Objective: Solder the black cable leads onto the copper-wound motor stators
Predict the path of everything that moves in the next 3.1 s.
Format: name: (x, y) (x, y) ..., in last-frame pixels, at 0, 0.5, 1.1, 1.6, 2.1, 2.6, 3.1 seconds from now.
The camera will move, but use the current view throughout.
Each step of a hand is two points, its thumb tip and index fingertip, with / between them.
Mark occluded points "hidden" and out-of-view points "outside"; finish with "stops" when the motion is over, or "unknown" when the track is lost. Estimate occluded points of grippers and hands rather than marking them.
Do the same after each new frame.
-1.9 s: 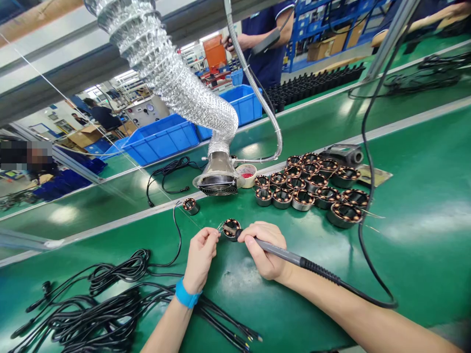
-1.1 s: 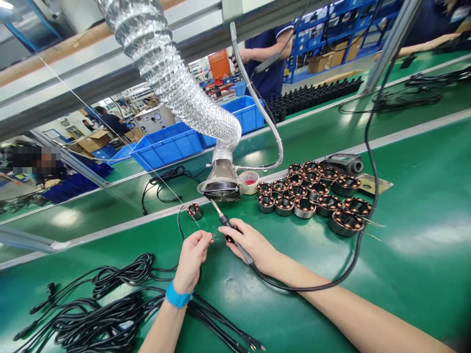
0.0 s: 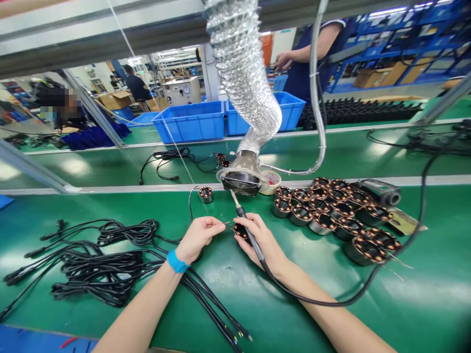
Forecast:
soldering iron with grey handle: (247, 227) (242, 224) (239, 222) (248, 229) (263, 239) (258, 241) (287, 227)
copper-wound motor stator: (241, 231) (238, 228) (234, 232) (221, 219) (222, 217) (217, 216) (217, 216)
thin silver solder wire: (189, 175) (190, 166) (187, 168) (180, 177) (181, 176) (198, 197) (223, 195)
coiled black cable: (129, 232) (119, 234) (109, 236) (125, 234) (129, 235) (122, 233) (122, 233)
left hand: (229, 224)/(226, 229) (226, 219)/(226, 229) (229, 223)/(229, 234) (208, 205)/(212, 213) (208, 220)/(218, 212) (244, 245)/(248, 245) (251, 263)/(253, 252)
right hand: (241, 235)/(236, 221) (234, 228)/(228, 217) (233, 229)/(228, 220) (241, 233)/(235, 221) (251, 241)/(248, 231) (249, 240)/(244, 238) (272, 223)/(273, 225)

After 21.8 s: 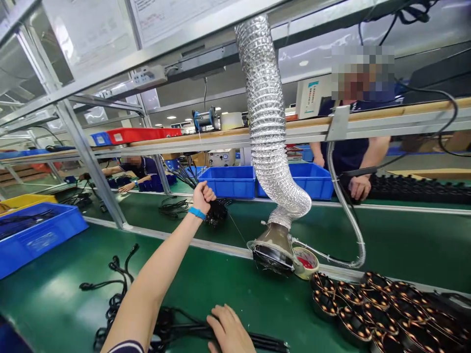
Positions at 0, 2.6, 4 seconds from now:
bunch of black cables: (212, 208) outside outside
coiled black cable: (162, 321) (139, 319) (165, 293)
coiled black cable: (157, 340) (124, 345) (129, 333)
left hand: (207, 180)/(202, 193) (45, 332)/(36, 321) (187, 334)/(193, 311)
right hand: (208, 341)/(207, 320) (209, 342)/(206, 322) (235, 329)/(232, 330)

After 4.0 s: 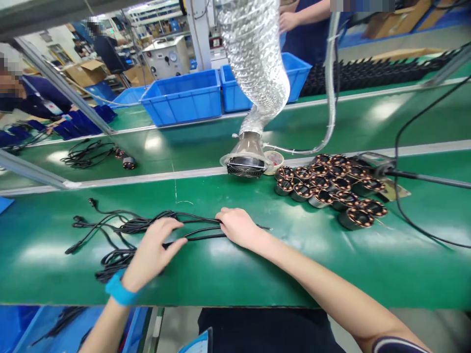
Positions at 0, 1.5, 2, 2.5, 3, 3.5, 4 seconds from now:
soldering iron with grey handle: (414, 176) (414, 176) (425, 177) (389, 217) (310, 197) (297, 225) (289, 226)
copper-wound motor stator: (302, 192) (302, 192) (302, 192) (302, 192) (303, 192) (281, 217) (272, 223)
coiled black cable: (151, 224) hidden (159, 225) (147, 226) (135, 223) (150, 221) (150, 221)
right hand: (223, 222)/(220, 223) (452, 177)/(435, 178) (440, 164)/(425, 174) (368, 197)/(362, 186) (304, 197)/(299, 187) (288, 224)/(282, 214) (270, 229)/(276, 216)

